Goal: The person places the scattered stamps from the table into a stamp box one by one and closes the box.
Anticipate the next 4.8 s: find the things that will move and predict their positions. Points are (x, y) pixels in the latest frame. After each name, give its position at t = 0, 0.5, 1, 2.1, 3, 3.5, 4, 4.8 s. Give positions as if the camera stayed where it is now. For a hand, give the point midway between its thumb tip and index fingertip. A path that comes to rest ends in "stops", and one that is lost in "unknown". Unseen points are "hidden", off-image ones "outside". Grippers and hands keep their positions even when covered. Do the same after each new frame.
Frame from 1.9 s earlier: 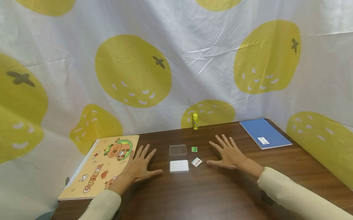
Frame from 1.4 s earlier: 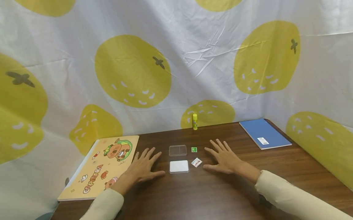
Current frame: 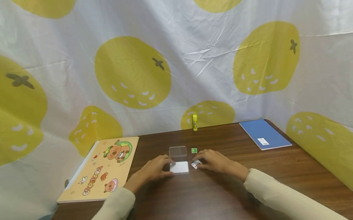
white stamp with red picture: (196, 164) (197, 165) (198, 165) (183, 165) (175, 166) stops
right hand: (196, 161) (197, 163) (197, 161) (185, 161) (179, 162) (178, 163) (177, 162) (181, 159)

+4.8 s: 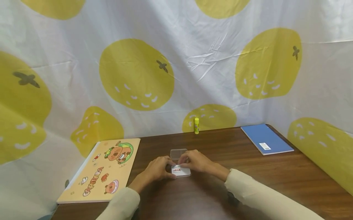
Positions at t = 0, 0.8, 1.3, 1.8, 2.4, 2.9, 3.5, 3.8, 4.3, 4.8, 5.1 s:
green stamp: (196, 153) (196, 153) (196, 153) (195, 153) (195, 158) (195, 160) (195, 159) (195, 160) (193, 162) stops
right hand: (182, 162) (191, 154) (196, 148) (196, 150) (196, 155) (196, 156) (196, 156) (195, 156) (193, 157) stops

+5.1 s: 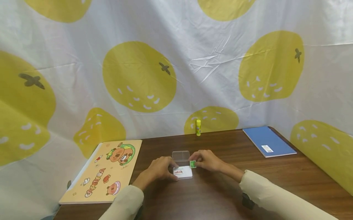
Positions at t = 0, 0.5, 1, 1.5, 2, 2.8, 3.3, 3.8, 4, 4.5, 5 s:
green stamp: (193, 164) (189, 167) (187, 169) stops
left hand: (180, 170) (180, 170) (180, 169) (180, 170) (180, 170) (180, 170) (179, 165) (174, 158) (175, 156) stops
right hand: (193, 159) (190, 162) (189, 164) (189, 164) (190, 166) (190, 165) (193, 159) (192, 154) (190, 153) stops

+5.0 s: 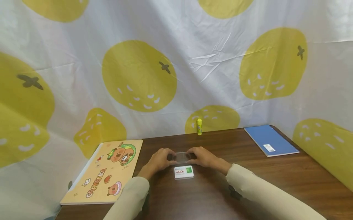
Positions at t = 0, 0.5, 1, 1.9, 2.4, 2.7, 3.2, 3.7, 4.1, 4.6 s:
clear plastic box lid: (181, 157) (182, 156) (183, 159) (184, 168) (184, 171) stops
left hand: (178, 157) (179, 155) (180, 159) (180, 167) (180, 169) stops
right hand: (189, 154) (189, 153) (191, 157) (191, 164) (192, 167) stops

